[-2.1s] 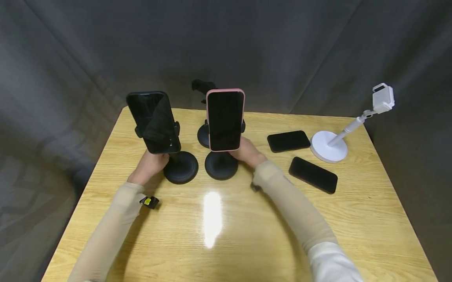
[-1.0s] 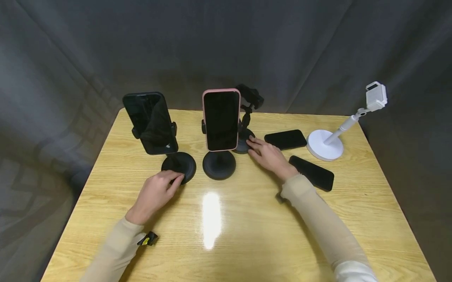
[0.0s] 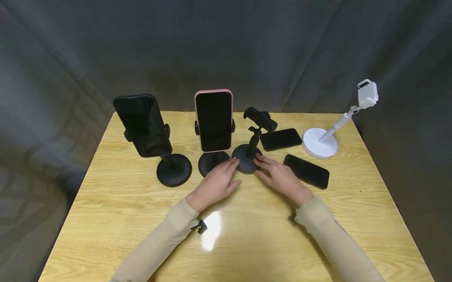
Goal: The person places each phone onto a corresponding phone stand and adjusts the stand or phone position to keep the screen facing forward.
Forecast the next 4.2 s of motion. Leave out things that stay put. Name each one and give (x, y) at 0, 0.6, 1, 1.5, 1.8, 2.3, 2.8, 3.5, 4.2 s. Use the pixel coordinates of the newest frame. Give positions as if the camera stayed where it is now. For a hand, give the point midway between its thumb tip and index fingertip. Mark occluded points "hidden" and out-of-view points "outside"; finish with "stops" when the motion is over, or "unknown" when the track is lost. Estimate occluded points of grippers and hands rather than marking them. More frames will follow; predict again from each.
black phone stand: (251, 147) (256, 153) stops
left hand: (241, 171) (249, 169) (250, 171) (249, 173) (251, 175) (253, 176) (252, 176) (252, 183) (242, 195)

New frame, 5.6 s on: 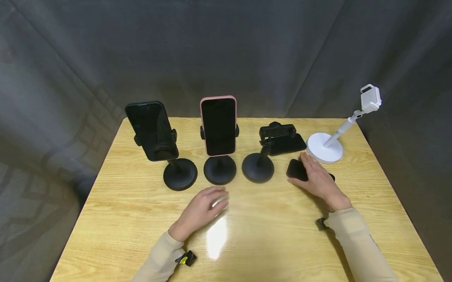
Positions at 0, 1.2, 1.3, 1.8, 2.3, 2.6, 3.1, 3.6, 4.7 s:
black smartphone: (304, 172) (301, 173) (300, 173) (294, 176) (289, 178) (283, 179) (274, 180) (267, 179) (255, 181)
right hand: (300, 167) (296, 169) (295, 170) (288, 174) (281, 177) (275, 178) (268, 176) (268, 175) (269, 171)

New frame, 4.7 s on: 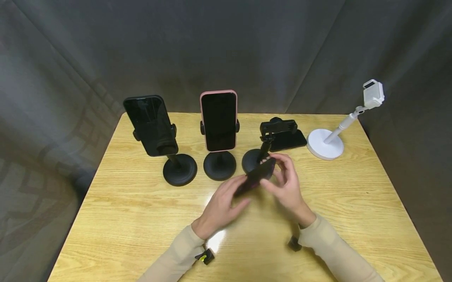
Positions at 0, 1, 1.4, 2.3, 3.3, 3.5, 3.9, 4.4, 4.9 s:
black smartphone: (255, 177) (255, 181) (253, 182) (238, 184) (241, 181) (242, 181) (245, 182) (250, 183) (254, 182)
left hand: (251, 190) (247, 188) (243, 188) (239, 185) (244, 183) (245, 182) (248, 184) (253, 185) (255, 185)
right hand: (269, 168) (275, 164) (274, 165) (269, 167) (250, 174) (250, 174) (248, 175) stops

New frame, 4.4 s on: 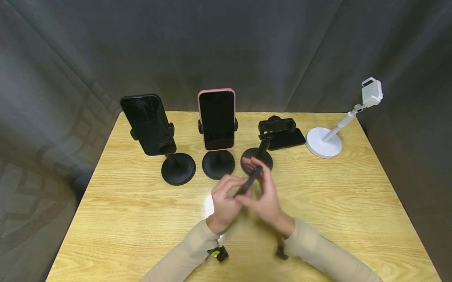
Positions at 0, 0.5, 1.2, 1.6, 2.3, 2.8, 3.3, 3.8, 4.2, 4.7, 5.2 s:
black smartphone: (249, 183) (252, 181) (256, 179) (258, 178) (273, 165) (287, 153) (289, 146) (292, 135) (289, 129) (287, 125) (287, 122)
left hand: (252, 184) (253, 184) (257, 184) (259, 184) (262, 182) (258, 158) (268, 129) (271, 124) stops
right hand: (247, 177) (246, 177) (249, 176) (251, 174) (268, 157) (284, 144) (288, 135) (289, 123) (284, 115) (282, 112) (283, 110)

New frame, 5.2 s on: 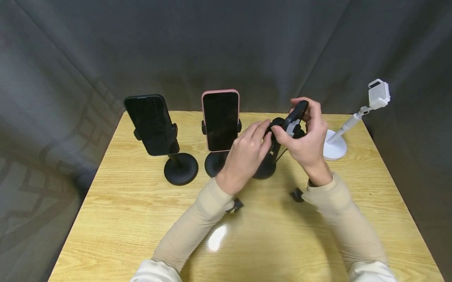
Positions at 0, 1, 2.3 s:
right hand: (288, 111) (290, 109) (290, 100)

